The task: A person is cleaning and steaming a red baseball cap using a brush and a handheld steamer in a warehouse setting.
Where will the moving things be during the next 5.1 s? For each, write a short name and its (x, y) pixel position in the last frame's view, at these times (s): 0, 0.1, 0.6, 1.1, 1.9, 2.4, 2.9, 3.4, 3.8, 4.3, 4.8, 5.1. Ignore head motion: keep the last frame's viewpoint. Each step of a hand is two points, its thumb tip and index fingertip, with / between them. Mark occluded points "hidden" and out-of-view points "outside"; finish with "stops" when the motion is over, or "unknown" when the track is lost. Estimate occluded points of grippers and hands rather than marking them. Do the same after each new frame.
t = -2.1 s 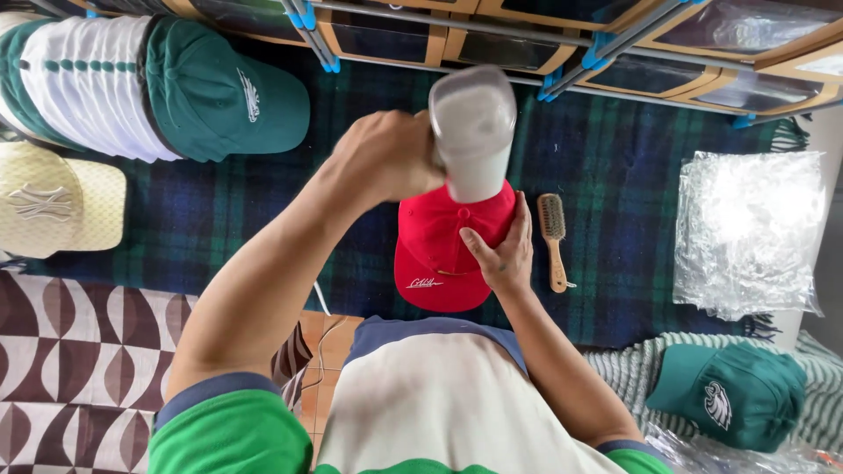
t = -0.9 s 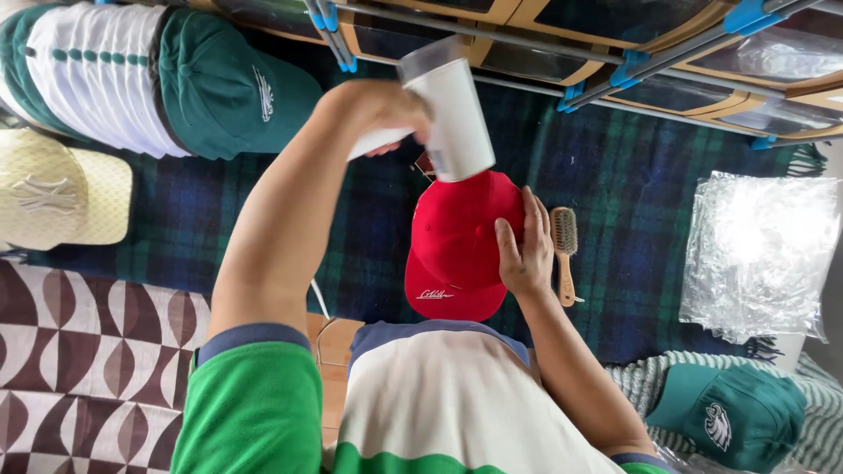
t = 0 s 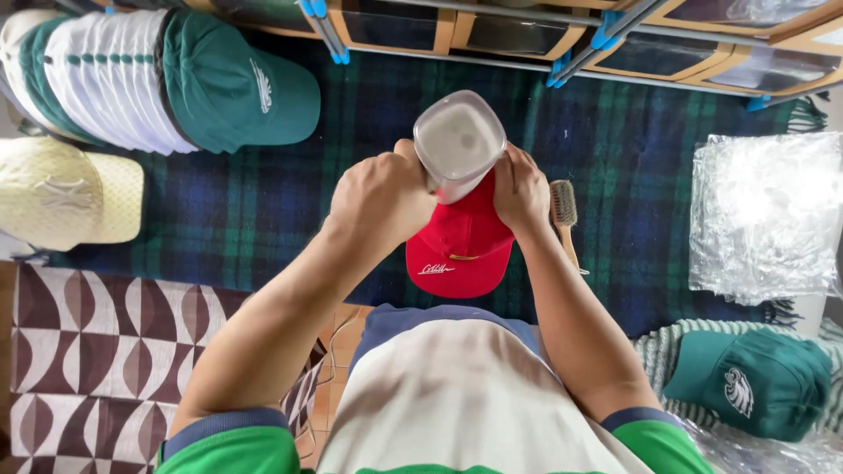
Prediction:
white handheld steamer: (458, 147) (468, 130) (376, 210) (364, 211) (374, 146) (401, 174) (439, 150) (437, 154) (465, 83) (356, 206) (491, 211) (689, 161)
red baseball cap: (460, 229) (461, 229) (463, 215) (460, 214) (459, 214) (459, 215) (461, 225) (463, 220) (461, 218) (460, 212) (429, 216) (468, 221)
left hand: (428, 187)/(408, 178) (435, 163)/(419, 157) (383, 241)/(358, 234) (374, 239)/(369, 244) (371, 178)/(367, 182) (399, 203)/(377, 197) (416, 194)/(389, 164) (415, 196)/(388, 168) (431, 126)/(435, 119) (356, 233)/(351, 230) (513, 258)/(495, 223) (455, 177)/(441, 147)
right hand: (504, 153)/(500, 141) (502, 152)/(496, 141) (507, 150)/(499, 140) (510, 147)/(504, 140) (510, 152)/(503, 144) (507, 151)/(502, 141) (505, 149)/(502, 142) (519, 151)/(506, 149) (520, 150)/(507, 148) (519, 152)/(507, 150) (497, 277)/(521, 225) (675, 218)/(679, 239)

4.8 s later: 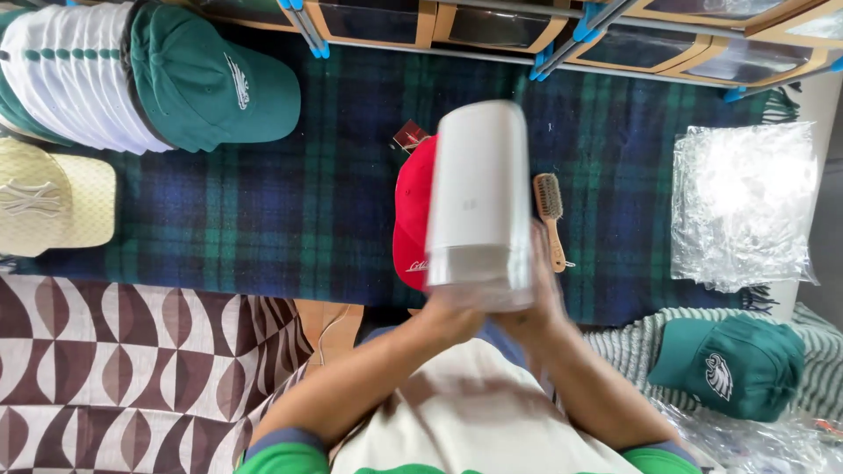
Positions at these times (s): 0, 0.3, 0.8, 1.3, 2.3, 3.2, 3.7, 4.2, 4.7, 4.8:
white handheld steamer: (478, 204) (672, 150) (512, 122) (502, 134) (555, 163) (538, 101) (573, 197) (532, 154) (546, 201) (543, 180)
red baseball cap: (416, 211) (455, 215) (455, 215) (451, 213) (463, 203) (461, 204) stops
left hand: (502, 251)/(482, 217) (441, 170)/(427, 140) (434, 156)/(434, 139) (440, 129)/(450, 137) (440, 170)/(430, 141) (435, 173)/(425, 143) (433, 173)/(423, 142) (435, 168)/(425, 139) stops
right hand: (485, 271)/(509, 218) (659, 207)/(663, 228) (520, 173)/(530, 141) (521, 184)/(536, 147) (561, 209)/(563, 212) (563, 114)/(550, 137) (584, 232)/(578, 227) (521, 208)/(552, 198) (541, 246)/(564, 241) (534, 227)/(561, 219)

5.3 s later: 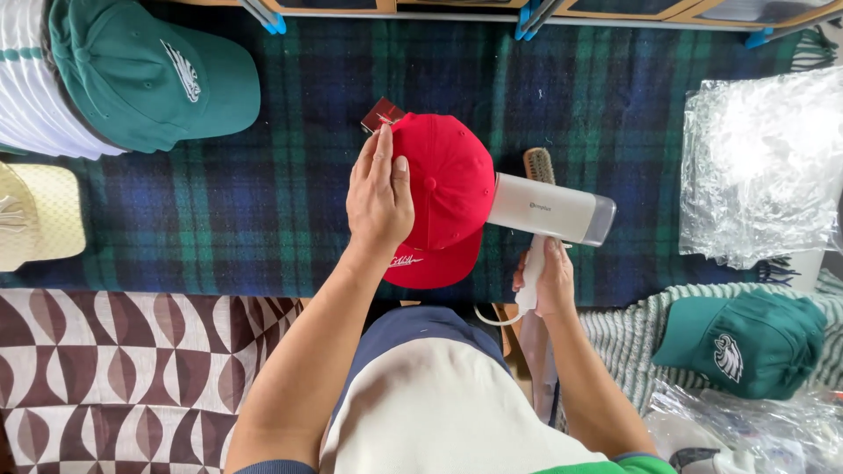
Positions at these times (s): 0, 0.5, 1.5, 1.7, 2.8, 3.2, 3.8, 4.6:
white handheld steamer: (549, 211) (545, 119) (529, 243) (530, 182) (417, 274) (373, 267) (422, 292) (419, 291)
red baseball cap: (439, 199) (438, 200) (437, 194) (432, 196) (450, 176) (434, 190) (432, 189) (435, 182)
left hand: (401, 161)/(388, 126) (399, 160)/(387, 126) (393, 238)/(398, 242) (392, 238)/(398, 241) (397, 235)/(401, 234) (338, 246)/(385, 247) (369, 243)/(385, 244) (359, 242)/(388, 247)
right hand: (549, 239)/(535, 233) (564, 140)/(551, 158) (523, 284)/(538, 289) (518, 237)/(537, 253) (443, 318)/(459, 304) (391, 302)/(408, 264) (452, 329)/(454, 282) (445, 326)/(452, 287)

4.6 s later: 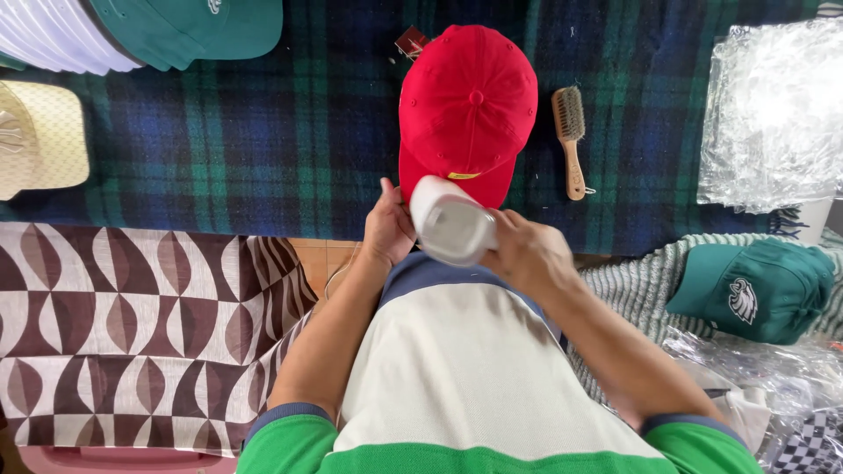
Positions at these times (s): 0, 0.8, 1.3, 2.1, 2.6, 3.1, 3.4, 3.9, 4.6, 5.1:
white handheld steamer: (450, 221) (567, 195) (561, 129) (590, 87) (576, 90) (565, 53) outside (607, 122) outside (593, 126)
left hand: (384, 178)/(413, 184) (410, 183)/(418, 178) (480, 44)/(484, 21) (472, 26)/(475, 29) (437, 172)/(406, 151) (421, 175)/(400, 155) (485, 31)/(494, 18) (491, 28)/(485, 48) outside (472, 32)/(470, 29)
right hand: (476, 256)/(485, 218) (570, 230)/(597, 221) (548, 182)/(580, 164) (572, 142)/(601, 127) (562, 149)/(585, 123) (559, 124)/(588, 86) (597, 22)/(608, 12) (614, 156)/(599, 166) (559, 29)/outside (606, 150)/(590, 161)

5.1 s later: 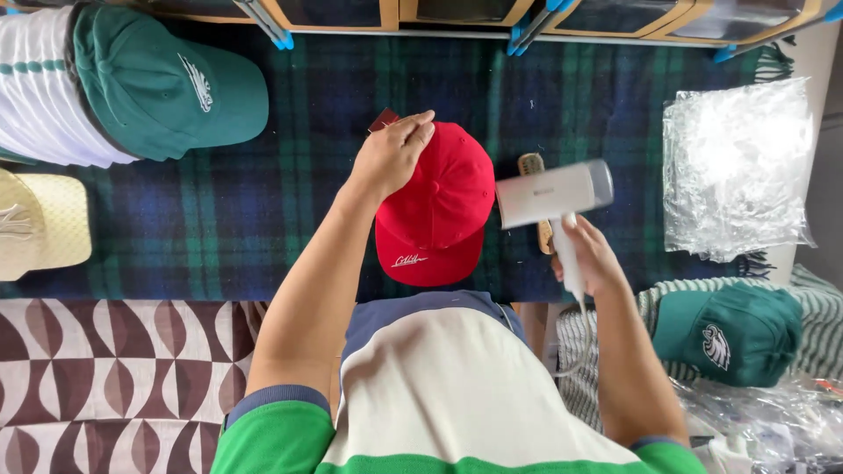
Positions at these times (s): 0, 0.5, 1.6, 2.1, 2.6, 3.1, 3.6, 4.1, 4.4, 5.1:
white handheld steamer: (553, 194) (510, 224) (493, 284) (511, 272) (524, 261) (554, 217) (559, 168) (514, 92) (552, 121) (360, 163)
left hand: (433, 126)/(433, 119) (429, 114)/(431, 112) (428, 117)/(431, 111) (430, 116)/(433, 109) (429, 114)/(431, 108) (431, 115)/(430, 119) (432, 116)/(433, 120) (429, 114)/(441, 117) (426, 106)/(419, 114) (364, 229)/(350, 197)
right hand: (566, 217)/(555, 224) (512, 276)/(532, 262) (463, 302)/(461, 306) (483, 287)/(477, 293) (500, 283)/(490, 287) (543, 242)/(533, 249) (559, 201)/(554, 204) (518, 145)/(544, 139) (553, 150)/(557, 158) (438, 208)/(442, 188)

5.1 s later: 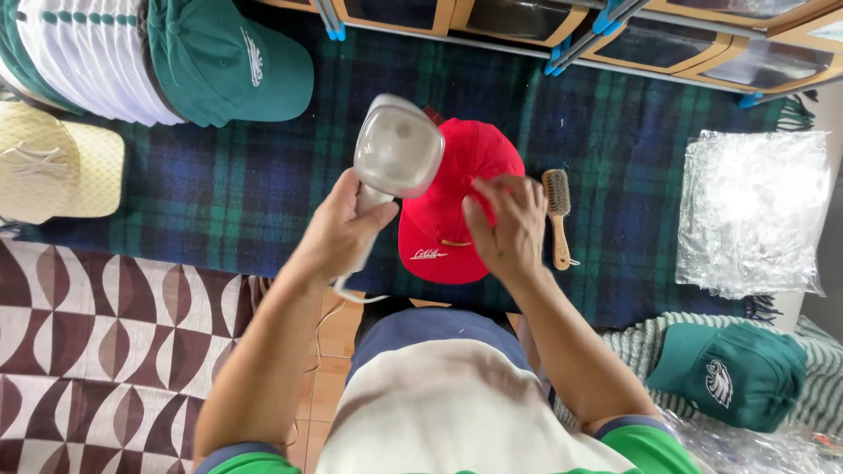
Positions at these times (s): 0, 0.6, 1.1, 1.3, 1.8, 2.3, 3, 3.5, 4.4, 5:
white handheld steamer: (398, 147) (488, 110) (518, 114) (543, 120) (513, 110) (500, 54) (406, 158) (358, 225) (374, 104) (461, 220)
red baseball cap: (457, 200) (453, 210) (451, 213) (453, 215) (456, 212) (457, 198) (456, 203) (458, 197) (453, 197) (445, 178)
left hand: (392, 211)/(382, 179) (462, 165)/(441, 128) (476, 154)/(457, 125) (497, 152)/(487, 129) (468, 150)/(455, 124) (473, 85)/(455, 84) (410, 202)/(381, 193) (374, 249)/(373, 264) (369, 137)/(361, 149) (430, 252)/(403, 239)
right hand: (466, 201)/(472, 183) (459, 193)/(520, 152) (457, 198)/(525, 153) (456, 201)/(528, 156) (460, 197)/(529, 156) (465, 193)/(528, 156) (472, 127)/(470, 115) (478, 119)/(476, 114) (480, 118)/(479, 121) (478, 137)/(478, 116)

